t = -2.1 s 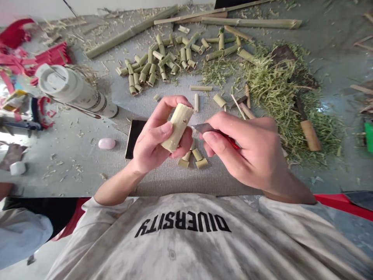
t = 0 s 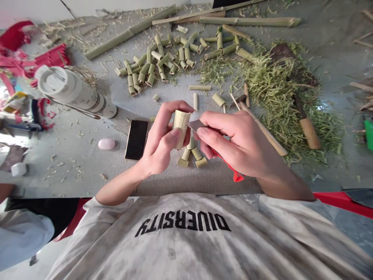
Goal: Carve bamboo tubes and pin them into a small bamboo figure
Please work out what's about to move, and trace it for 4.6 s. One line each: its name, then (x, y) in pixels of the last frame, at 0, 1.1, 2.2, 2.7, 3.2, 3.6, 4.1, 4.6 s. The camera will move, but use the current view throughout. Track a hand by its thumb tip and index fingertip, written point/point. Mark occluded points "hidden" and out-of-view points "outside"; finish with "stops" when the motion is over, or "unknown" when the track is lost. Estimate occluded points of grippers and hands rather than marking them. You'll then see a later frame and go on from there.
pale bamboo tube with a hole: (180, 128) (179, 132) (176, 141) (168, 134) (172, 132) (174, 129) (174, 123) (176, 128)
red utility knife: (221, 156) (198, 135) hidden (199, 134) (198, 134) (199, 130) (208, 126) (208, 132)
left hand: (181, 125)/(190, 113) (179, 131)/(197, 121) (182, 139)/(198, 136) (171, 129)/(192, 129) (176, 126)/(195, 120) (177, 126)/(193, 113) (178, 121)/(191, 107) (176, 125)/(193, 114)
right hand: (195, 130)/(213, 150) (200, 135)/(210, 152) (208, 138)/(220, 156) (202, 134)/(198, 131) (196, 133)/(194, 125) (197, 132)/(195, 125) (197, 126)/(197, 119) (194, 131)/(194, 125)

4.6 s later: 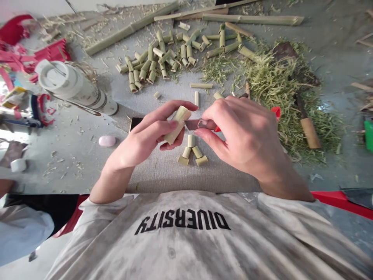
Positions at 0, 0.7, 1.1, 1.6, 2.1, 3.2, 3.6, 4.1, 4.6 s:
pale bamboo tube with a hole: (178, 124) (163, 150) (168, 146) (168, 144) (166, 144) (167, 143) (166, 142) hidden hidden
red utility knife: hidden (227, 143) (239, 152) stops
long thin bamboo stick: (235, 99) (235, 99) (235, 99) (239, 117) (248, 104) (158, 140) (155, 141) (156, 142) (162, 142)
left hand: (178, 122)/(196, 110) (171, 151)/(176, 143) (172, 149)/(172, 145) (171, 146)/(173, 140) (168, 145)/(170, 143) (168, 144)/(169, 142) (167, 144)/(169, 142) (172, 139)/(170, 146) (174, 138)/(175, 144)
right hand: (197, 128)/(196, 122) (226, 135)/(227, 139) (234, 121)/(231, 123) (238, 119)/(238, 118) (256, 99)/(256, 88) (159, 140)/(166, 142) (156, 141)/(162, 141) (155, 138)/(163, 142) (177, 138)/(182, 136)

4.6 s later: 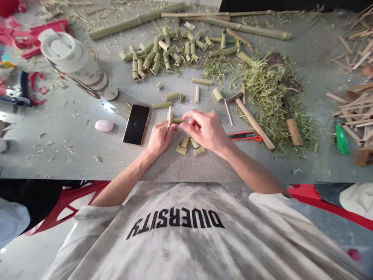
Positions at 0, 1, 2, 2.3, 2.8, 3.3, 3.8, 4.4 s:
pale bamboo tube with a hole: hidden hidden hidden hidden hidden (166, 130) (175, 128) (201, 87)
long thin bamboo stick: (170, 117) (163, 118) (167, 119) (167, 119) (167, 120) (127, 107) (123, 79) (348, 20)
wooden-handled hammer: (253, 121) (258, 98) (207, 107) (208, 109) (207, 112) (278, 62) (261, 111) (280, 123)
left hand: (175, 124)/(175, 133) (174, 123)/(177, 133) (175, 124)/(176, 133) (174, 124)/(177, 132) (174, 123)/(177, 132) (157, 113)/(171, 123) (172, 106)/(186, 108) (212, 80)/(220, 81)
right hand: (180, 122)/(183, 123) (265, 112)/(278, 122) (226, 116)/(242, 129) (228, 117)/(245, 131) (228, 120)/(246, 131) (276, 84)/(293, 105) (256, 109)/(260, 111) unknown

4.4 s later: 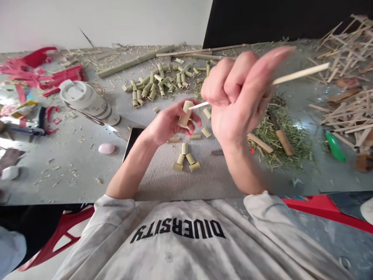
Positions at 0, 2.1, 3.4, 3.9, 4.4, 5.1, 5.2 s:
pale bamboo tube with a hole: (185, 114) (181, 110) (180, 105) (180, 102) (175, 100) stops
long thin bamboo stick: (256, 86) (211, 96) (226, 97) (221, 110) (219, 115) (223, 102) (208, 121)
left hand: (193, 110)/(201, 108) (175, 88)/(187, 109) (175, 86)/(184, 111) (179, 85)/(180, 113) (165, 81)/(178, 104) (166, 77)/(177, 105) (163, 80)/(175, 107)
right hand: (189, 87)/(189, 108) (238, 37)/(222, 104) (268, 25)/(245, 92) (232, 60)/(217, 116) (242, 56)/(222, 114) (246, 65)/(218, 115) (220, 107)/(201, 131)

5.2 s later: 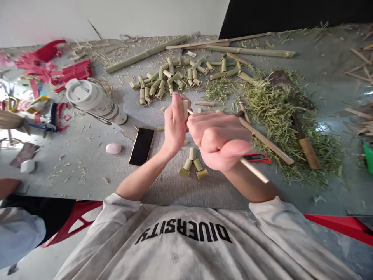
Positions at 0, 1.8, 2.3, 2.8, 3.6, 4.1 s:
pale bamboo tube with a hole: (185, 110) (189, 128) (191, 128) (189, 121) (184, 110) (159, 98)
long thin bamboo stick: (228, 147) hidden hidden (261, 114) (273, 103) hidden
left hand: (173, 83)/(185, 113) (178, 88)/(196, 123) (177, 86)/(200, 127) (182, 93)/(195, 121) (196, 96)/(191, 121) (151, 62)/(168, 96)

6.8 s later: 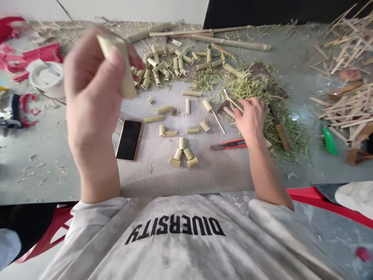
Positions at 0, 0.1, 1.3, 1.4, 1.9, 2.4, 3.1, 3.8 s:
pale bamboo tube with a hole: hidden (147, 89) (184, 135) (184, 136) (187, 138) (181, 139) (173, 144) (157, 148)
right hand: (235, 109)/(232, 105) (228, 112)/(225, 108) (187, 143)/(189, 140) (186, 144)/(189, 141) (190, 139)/(191, 139) (189, 138)/(191, 141) (224, 124)/(224, 126) (251, 114)/(247, 115)

